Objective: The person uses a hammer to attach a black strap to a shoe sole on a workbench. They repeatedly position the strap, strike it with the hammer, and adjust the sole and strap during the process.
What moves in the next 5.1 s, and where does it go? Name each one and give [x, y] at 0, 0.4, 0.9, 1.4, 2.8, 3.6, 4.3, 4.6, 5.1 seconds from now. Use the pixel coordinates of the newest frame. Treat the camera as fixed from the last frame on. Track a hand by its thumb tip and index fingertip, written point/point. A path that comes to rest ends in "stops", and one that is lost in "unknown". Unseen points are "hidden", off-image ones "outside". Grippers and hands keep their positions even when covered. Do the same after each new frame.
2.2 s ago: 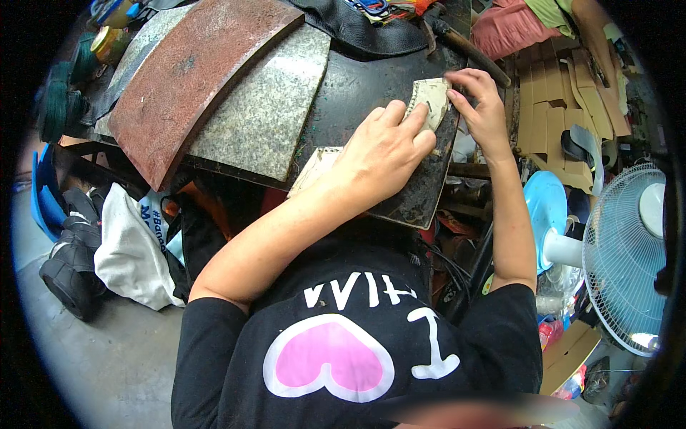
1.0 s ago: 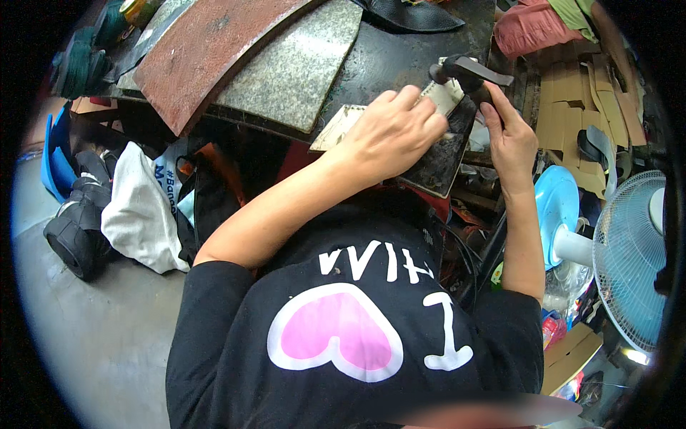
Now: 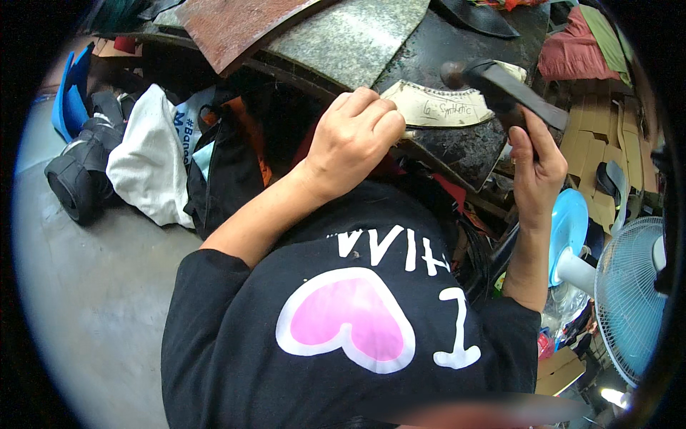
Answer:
cobbler's hammer with wooden handle: [504, 102] [487, 92] [446, 98] [533, 39] hidden hidden [535, 36] [535, 36] [525, 23]
curved cream pattern with black strap backing: [450, 108] [442, 109] [439, 115] [460, 110] outside [321, 4] outside outside outside
small metal hole punch: [408, 135] [405, 137] [406, 137] [406, 135] outside outside outside outside outside
left hand: [388, 130]/[390, 123] [390, 130]/[388, 126] [387, 133]/[386, 128] [397, 129]/[386, 128] outside outside outside outside outside
right hand: [497, 125]/[501, 107] [488, 111]/[497, 88] [459, 120]/[464, 101] [538, 54]/[541, 37] outside outside [468, 21]/[460, 12] [466, 22]/[458, 13] [531, 40]/[532, 25]

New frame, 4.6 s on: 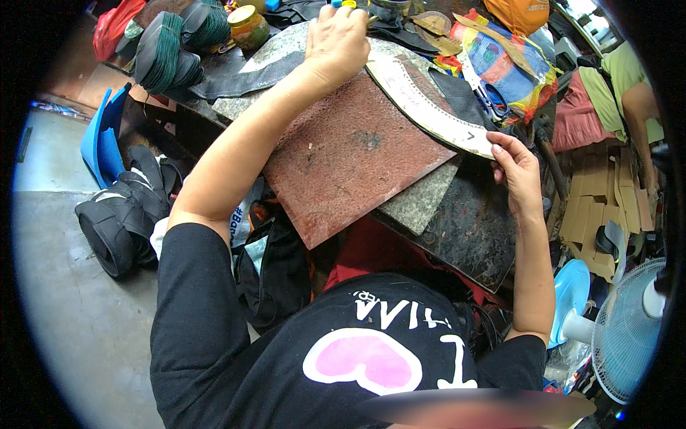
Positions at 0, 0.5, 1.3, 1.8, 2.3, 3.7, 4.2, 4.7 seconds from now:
cobbler's hammer with wooden handle: [548, 153] [540, 138] [547, 132] [457, 110] [458, 109] [454, 108] [528, 46] [448, 100]
curved cream pattern with black strap backing: [419, 109] [426, 115] [431, 114] [427, 112] [426, 109] [408, 101] [421, 110] [408, 105]
small metal hole punch: [371, 20] [400, 47] [411, 47] [413, 47] [412, 45] [379, 36] [405, 43] [374, 34]
left hand: [365, 31]/[362, 19] [402, 81]/[392, 55] [412, 83]/[401, 54] [415, 80]/[400, 55] [419, 57]/[400, 54] [394, 45]/[390, 42] [409, 52]/[404, 44] [389, 37]/[390, 41]
right hand: [493, 147]/[487, 136] [542, 150]/[544, 133] [553, 157]/[554, 144] [474, 134]/[475, 101] [477, 135]/[478, 103] [465, 136]/[471, 105] [516, 74]/[523, 43] [456, 121]/[460, 91]

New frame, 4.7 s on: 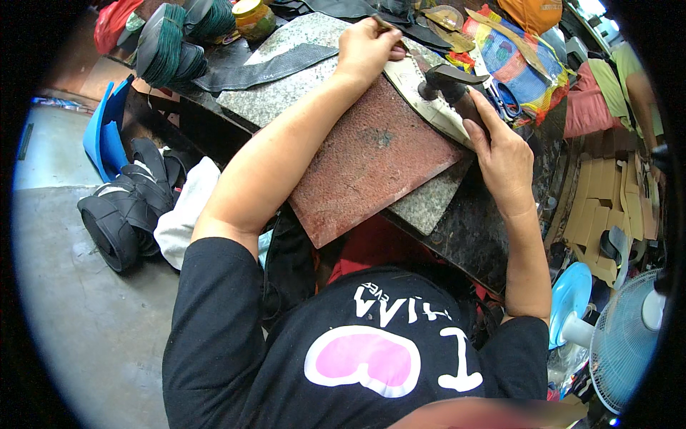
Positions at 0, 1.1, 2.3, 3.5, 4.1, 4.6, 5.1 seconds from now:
cobbler's hammer with wooden handle: [462, 100] [484, 61] [473, 82] [488, 82] [465, 107] [486, 68] [468, 107]
curved cream pattern with black strap backing: [418, 101] [433, 105] [429, 101] [430, 103] [421, 97] [432, 104] [421, 95]
small metal hole punch: [385, 27] [419, 38] [417, 38] [419, 41] [402, 35] [428, 50] [395, 33]
left hand: [401, 31]/[402, 34] [421, 48]/[416, 41] [425, 47]/[417, 39] [423, 52]/[418, 43] [414, 46]/[409, 45] [431, 59]/[426, 49] [409, 40]/[408, 41]
right hand: [468, 121]/[474, 90] [487, 77]/[494, 51] [477, 101]/[484, 68] [488, 108]/[495, 76] [472, 135]/[478, 104] [497, 85]/[508, 47] [472, 131]/[480, 100]

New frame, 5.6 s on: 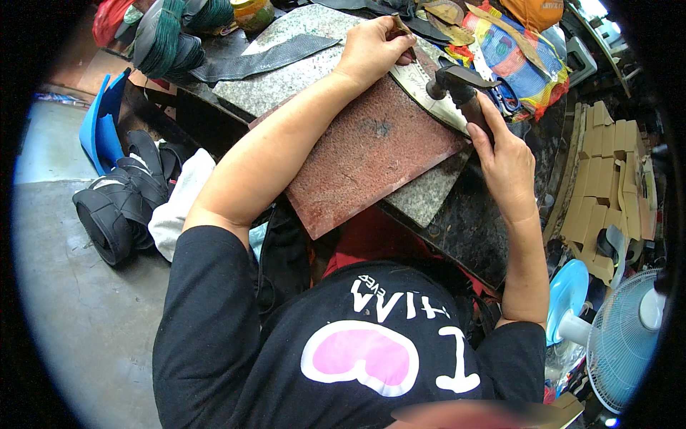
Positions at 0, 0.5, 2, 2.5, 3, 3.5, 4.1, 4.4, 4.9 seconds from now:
cobbler's hammer with wooden handle: [466, 100] [607, 88] [527, 54] [471, 90] [475, 86] [485, 84] [473, 96] [598, 85] [474, 98]
curved cream pattern with black strap backing: [419, 86] [427, 92] [427, 91] [427, 93] [425, 90] [430, 93] [424, 90] [432, 96] [423, 88]
small metal hole punch: [401, 28] [419, 39] [411, 34] [407, 35] [412, 36] [424, 45] [415, 38] [436, 48] [397, 31]
left hand: [413, 39]/[410, 36] [426, 51]/[418, 41] [419, 51]/[416, 45] [415, 43]/[411, 36] [420, 50]/[415, 42] [426, 57]/[422, 46] [423, 54]/[418, 45] [432, 61]/[432, 49] [416, 41]/[416, 43]
right hand: [472, 124]/[480, 93] [574, 97]/[577, 53] [525, 86]/[535, 52] [477, 108]/[484, 83] [482, 102]/[489, 78] [488, 106]/[496, 77] [477, 116]/[484, 90] [557, 94]/[565, 53] [478, 120]/[485, 92]

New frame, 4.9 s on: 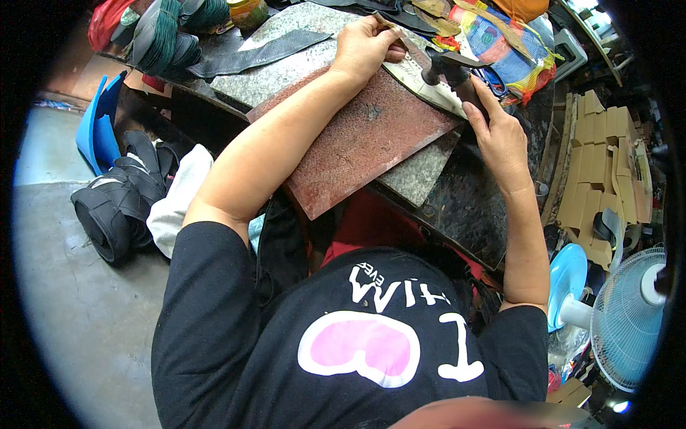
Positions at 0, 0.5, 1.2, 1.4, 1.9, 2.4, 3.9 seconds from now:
cobbler's hammer with wooden handle: [461, 83] [489, 62] [465, 87] [465, 86] [486, 63] [467, 90] [471, 92]
curved cream pattern with black strap backing: [412, 77] [420, 82] [414, 80] [415, 80] [428, 87] [416, 80] [420, 82]
small metal hole punch: [385, 24] [412, 34] [392, 28] [400, 32] [427, 47] [398, 31] [409, 36]
left hand: [403, 33]/[404, 34] [416, 48]/[411, 40] [407, 37]/[408, 38] [412, 44]/[409, 41] [429, 57]/[424, 48] [410, 40]/[410, 39] [423, 50]/[418, 46]
right hand: [465, 103]/[472, 78] [495, 88]/[499, 61] [469, 105]/[475, 81] [470, 107]/[475, 83] [507, 83]/[519, 48] [470, 109]/[476, 83] [476, 111]/[482, 85]

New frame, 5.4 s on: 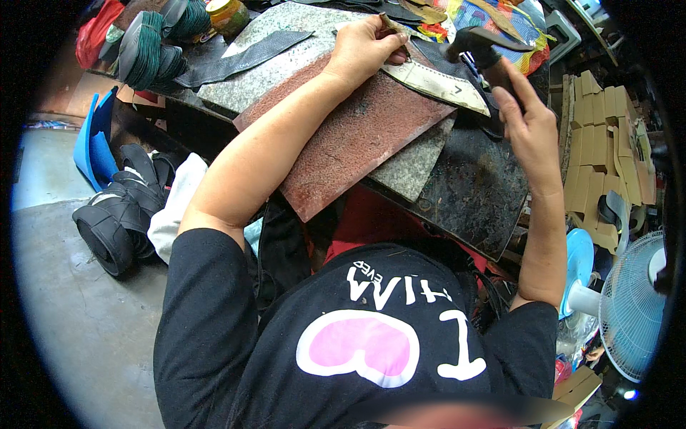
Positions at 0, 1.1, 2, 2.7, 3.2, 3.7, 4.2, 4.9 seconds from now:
cobbler's hammer with wooden handle: [491, 66] [466, 85] [495, 63] [472, 88] [503, 72] [475, 92] [481, 87] [474, 93]
curved cream pattern with black strap backing: [413, 74] [411, 74] [424, 78] [416, 76] [427, 79] [414, 74] [420, 77] [415, 73]
small metal hole punch: [388, 25] [400, 30] [431, 41] [402, 31] [430, 46] [390, 23] [417, 38] [399, 27]
left hand: [406, 37]/[403, 35] [411, 42]/[408, 35] [430, 56]/[425, 46] [417, 46]/[413, 40] [433, 57]/[428, 46] [413, 36]/[413, 34] [426, 51]/[420, 43] [419, 38]/[418, 37]
right hand: [495, 93]/[499, 64] [472, 105]/[476, 76] [504, 84]/[512, 52] [480, 109]/[485, 81] [497, 96]/[505, 65] [479, 113]/[485, 84] [492, 104]/[498, 73] [478, 113]/[485, 83]

